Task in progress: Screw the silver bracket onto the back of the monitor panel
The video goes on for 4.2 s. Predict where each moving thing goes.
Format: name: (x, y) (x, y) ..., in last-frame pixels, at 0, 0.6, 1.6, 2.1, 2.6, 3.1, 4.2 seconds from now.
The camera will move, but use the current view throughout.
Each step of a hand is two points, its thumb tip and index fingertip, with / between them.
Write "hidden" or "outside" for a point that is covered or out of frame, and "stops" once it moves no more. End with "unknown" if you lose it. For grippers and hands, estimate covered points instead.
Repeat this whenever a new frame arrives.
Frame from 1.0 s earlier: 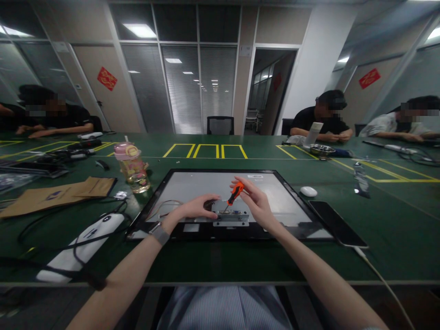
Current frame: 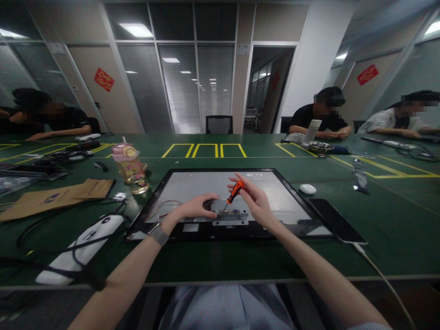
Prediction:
right hand: (241, 192)/(236, 174) (240, 192)/(237, 175) (239, 193)/(235, 176) (236, 193)/(236, 186) (244, 187)/(239, 180) (243, 186)/(240, 179) (240, 188)/(239, 185)

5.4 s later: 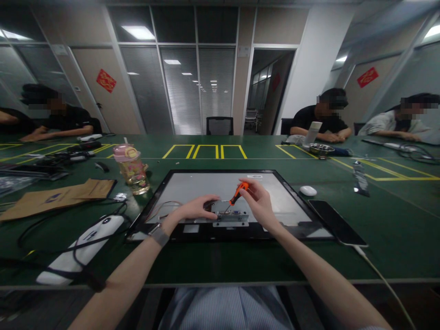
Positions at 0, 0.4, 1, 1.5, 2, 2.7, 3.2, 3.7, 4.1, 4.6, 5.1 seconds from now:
orange and black screwdriver: (236, 197) (235, 199) (235, 197) (234, 196) (234, 197) (241, 192) (246, 193) stops
right hand: (241, 190)/(240, 181) (240, 192)/(238, 186) (240, 194)/(236, 182) (242, 192)/(238, 178) (242, 192)/(237, 180) (245, 189)/(248, 172) (243, 190)/(246, 177) (243, 190)/(244, 177) (252, 181)/(249, 180) (255, 179)/(249, 175) (255, 179)/(249, 175)

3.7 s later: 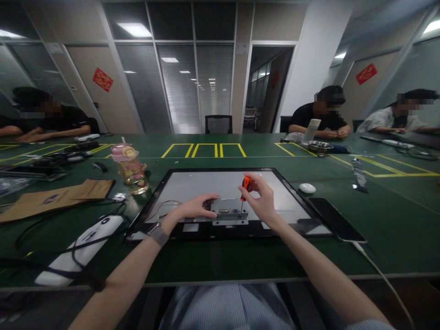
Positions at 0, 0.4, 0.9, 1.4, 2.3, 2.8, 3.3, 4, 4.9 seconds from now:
right hand: (242, 188)/(243, 176) (251, 179)/(249, 178) (254, 177)/(248, 173) (254, 177)/(248, 173) (252, 179)/(247, 173) (246, 183)/(245, 178) (249, 182)/(244, 177) (252, 178)/(245, 173) (245, 185)/(245, 181)

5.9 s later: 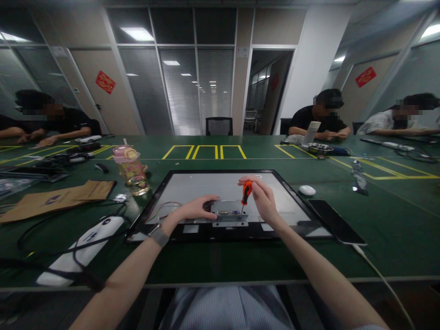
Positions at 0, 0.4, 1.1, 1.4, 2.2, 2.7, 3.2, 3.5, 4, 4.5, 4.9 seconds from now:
right hand: (253, 183)/(243, 182) (246, 186)/(244, 184) (252, 181)/(245, 176) (250, 184)/(246, 182) (245, 186)/(244, 178) (245, 187)/(244, 179) (248, 187)/(243, 179) (246, 188)/(244, 179) (248, 187)/(244, 179) stops

